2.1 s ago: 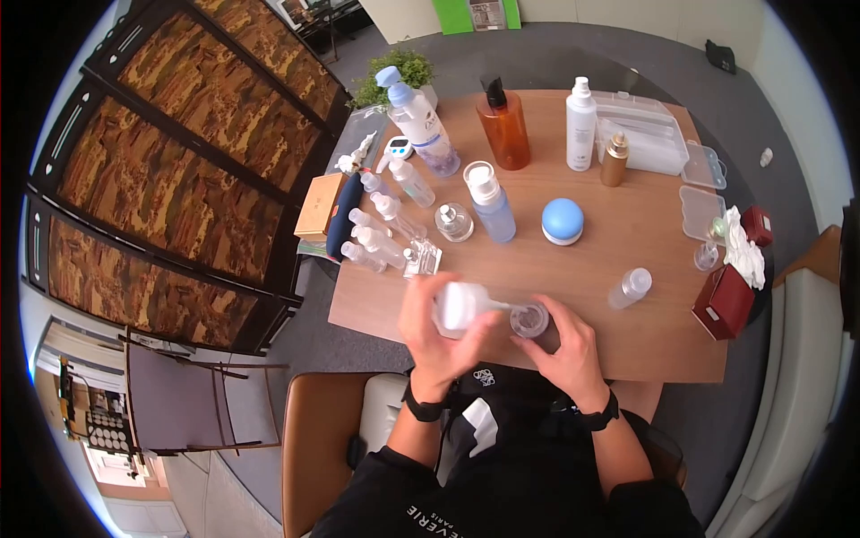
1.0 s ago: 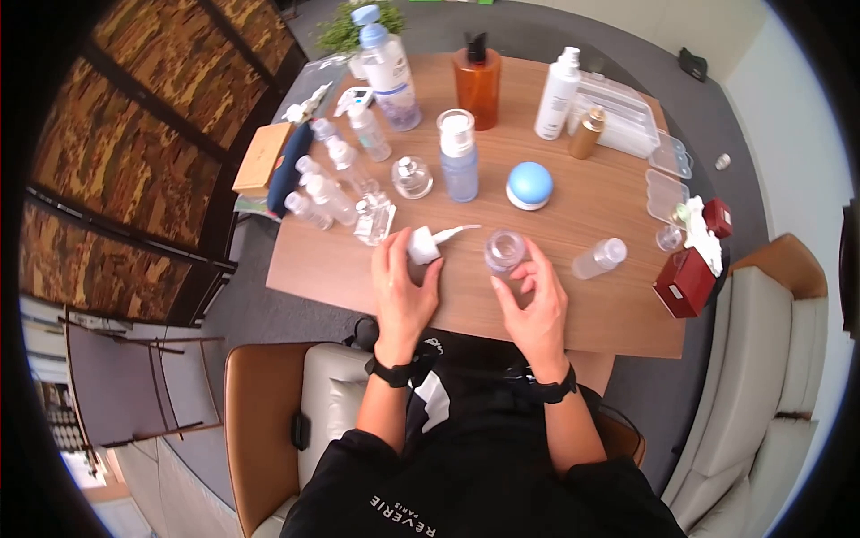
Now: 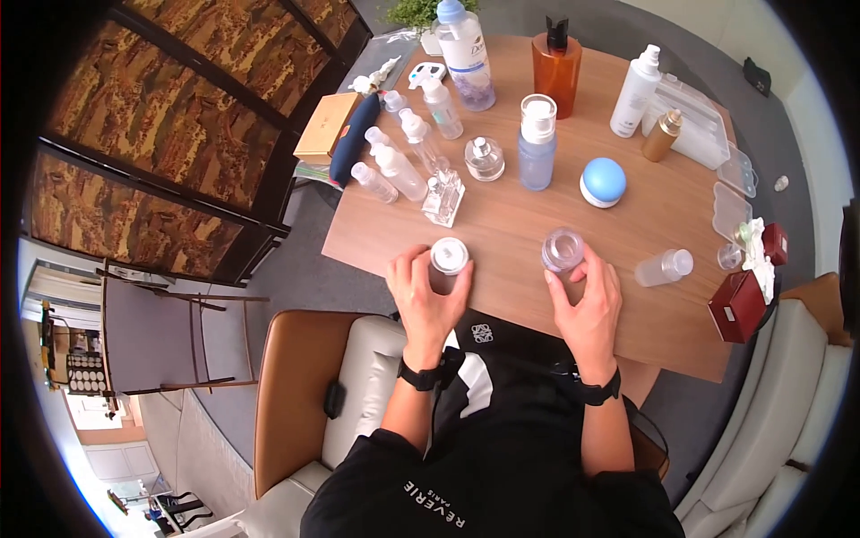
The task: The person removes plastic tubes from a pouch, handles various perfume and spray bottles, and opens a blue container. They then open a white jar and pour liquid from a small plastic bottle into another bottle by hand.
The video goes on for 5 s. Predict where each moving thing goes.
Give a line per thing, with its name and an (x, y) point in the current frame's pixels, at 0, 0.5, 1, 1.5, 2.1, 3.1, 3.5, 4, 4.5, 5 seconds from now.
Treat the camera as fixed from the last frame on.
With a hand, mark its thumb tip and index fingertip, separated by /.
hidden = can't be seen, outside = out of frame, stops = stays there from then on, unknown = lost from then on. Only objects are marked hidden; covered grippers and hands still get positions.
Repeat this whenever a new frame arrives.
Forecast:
white dispenser with thin nozzle: (449, 258) (404, 236) stops
small clear plastic bottle: (660, 269) (660, 269) (660, 269) (661, 274) (610, 319) (629, 314) (637, 315) (634, 310) stops
small translucent screw cap: (680, 262) (680, 262) (680, 262) (675, 267) (615, 307) (624, 304) (635, 308) (637, 306) (640, 296) (644, 296)
left hand: (467, 266)/(440, 251) (419, 246)/(383, 233) (556, 306)/(547, 318) (588, 318)/(580, 321) (620, 322)/(636, 277) (638, 315)/(610, 284) (613, 324)/(649, 320) (639, 322)/(639, 297) (652, 305)/(625, 300) (649, 309)/(645, 282)
right hand: (553, 276)/(578, 243) (552, 281)/(574, 251) (629, 325)/(650, 317) (639, 280)/(669, 253) (596, 339)/(609, 291) (613, 326)/(637, 293) (618, 329)/(642, 292) (620, 326)/(641, 288) (614, 321)/(639, 289) (615, 321)/(641, 289)

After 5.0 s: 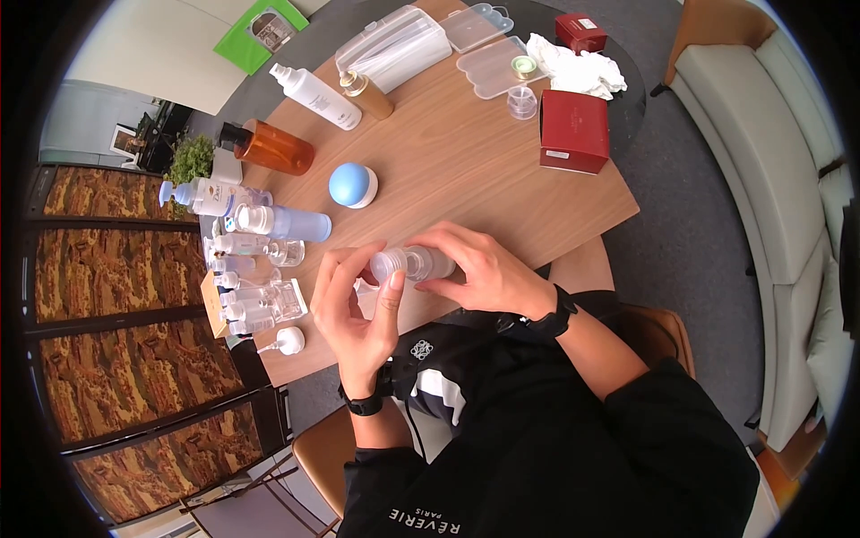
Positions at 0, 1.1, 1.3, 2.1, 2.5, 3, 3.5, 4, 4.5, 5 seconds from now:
clear bottle with blue label: (363, 278) (363, 278) (363, 278) (358, 273) (343, 276) (342, 279) (344, 279) (357, 272) (349, 241) (381, 240)
small clear plastic bottle: (427, 264) (421, 242) (404, 238) (384, 241) (408, 239) (420, 251) (426, 252) (429, 249) (393, 198) (357, 230)
small translucent screw cap: (384, 266) (330, 289) (336, 291) (329, 295) stops
left hand: (401, 268)/(381, 253) (338, 294)/(314, 288) (346, 296)/(321, 286) (383, 287)/(332, 273) (363, 293)/(320, 263) (351, 304)/(325, 268) (354, 299)/(319, 261) (362, 296)/(330, 246) (360, 266)/(322, 237) (393, 248)/(357, 236)
right hand: (425, 285)/(414, 245) (413, 272)/(409, 226) (398, 268)/(389, 222) (377, 272)/(364, 226) (401, 266)/(387, 225) (408, 276)/(391, 237) (413, 277)/(394, 239) (417, 276)/(396, 239) (393, 218)/(354, 203) (346, 227)/(316, 232)

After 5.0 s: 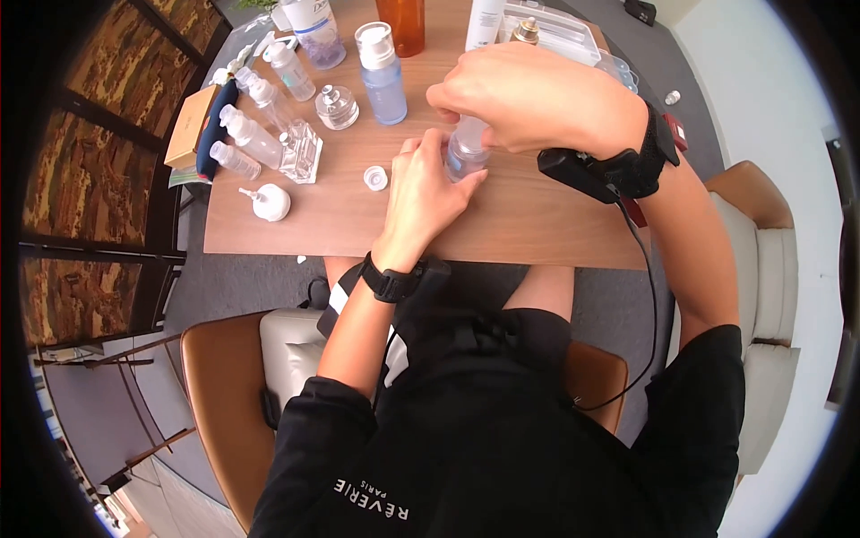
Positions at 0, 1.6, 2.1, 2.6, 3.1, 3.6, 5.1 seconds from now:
small clear plastic bottle: (470, 136) (505, 109) (505, 109) (505, 109) (505, 109) (514, 103) (508, 107)
left hand: (480, 175)/(449, 142) (360, 179)/(361, 191) stops
right hand: (491, 124)/(465, 105) (533, 181)/(535, 198) (534, 182)/(535, 198) (534, 181)/(536, 199) (506, 127)/(527, 75) (472, 127)/(496, 67) (464, 134)/(487, 77)

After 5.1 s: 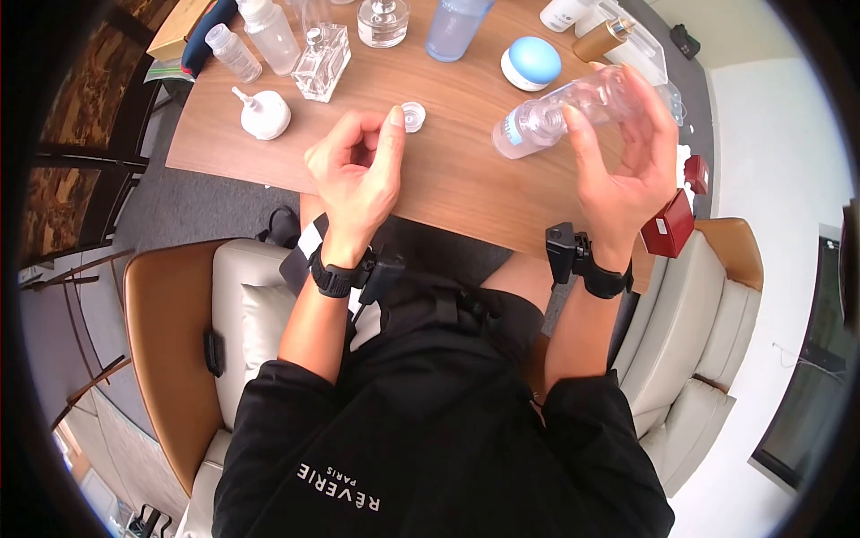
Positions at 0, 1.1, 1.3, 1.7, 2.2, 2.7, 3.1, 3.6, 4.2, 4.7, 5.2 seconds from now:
right hand: (562, 112)/(621, 68) (546, 121)/(630, 68) (564, 123)/(648, 76) (559, 128)/(629, 81) (562, 125)/(630, 79) (569, 118)/(639, 76) (570, 118)/(646, 77) (575, 119)/(650, 79) (560, 126)/(627, 75) (587, 116)/(661, 78) (571, 122)/(642, 79)

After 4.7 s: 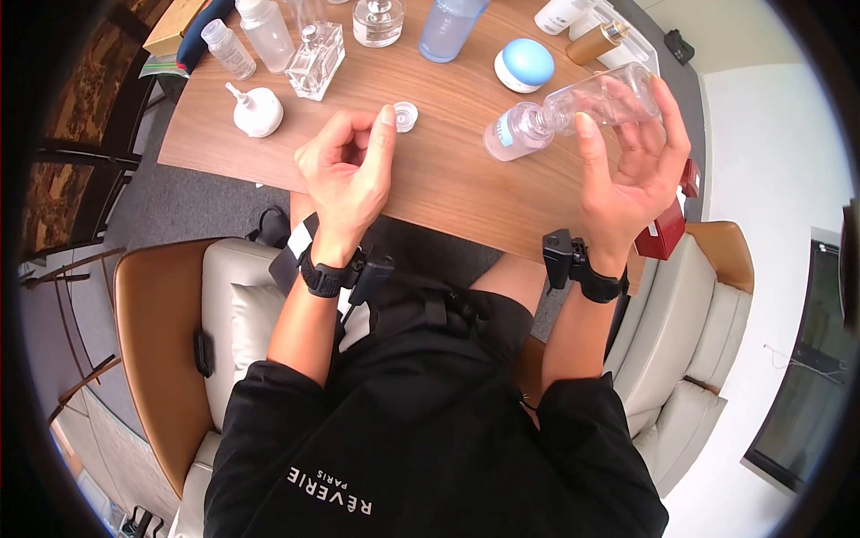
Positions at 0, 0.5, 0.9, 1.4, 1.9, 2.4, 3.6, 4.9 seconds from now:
small clear plastic bottle: (605, 98) (601, 98) (594, 94) (596, 96) (591, 98) (589, 97) (581, 100) (602, 96)
right hand: (579, 117)/(655, 80) (564, 123)/(636, 81) (566, 117)/(637, 76) (570, 115)/(642, 77) (569, 120)/(640, 80) (563, 118)/(628, 77) (547, 129)/(617, 80) (568, 117)/(651, 73)

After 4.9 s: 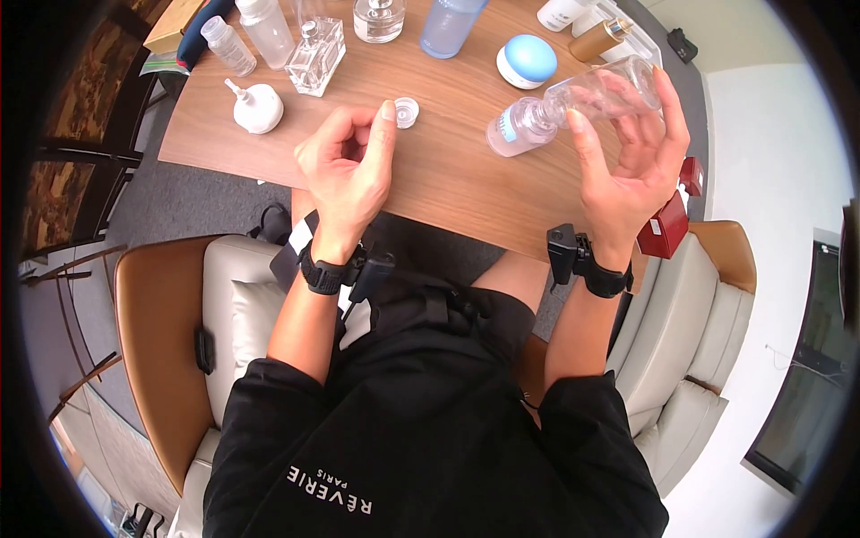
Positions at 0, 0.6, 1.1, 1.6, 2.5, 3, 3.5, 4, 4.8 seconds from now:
small clear plastic bottle: (606, 91) (604, 91) (596, 95) (598, 94) (602, 93) (610, 95) (621, 101) (611, 100) (603, 100)
right hand: (571, 113)/(655, 69) (567, 115)/(647, 70) (564, 118)/(640, 71) (565, 119)/(643, 72) (567, 116)/(646, 71) (574, 112)/(650, 68) (632, 101)/(640, 81) (603, 97)/(629, 86) (587, 97)/(629, 66)

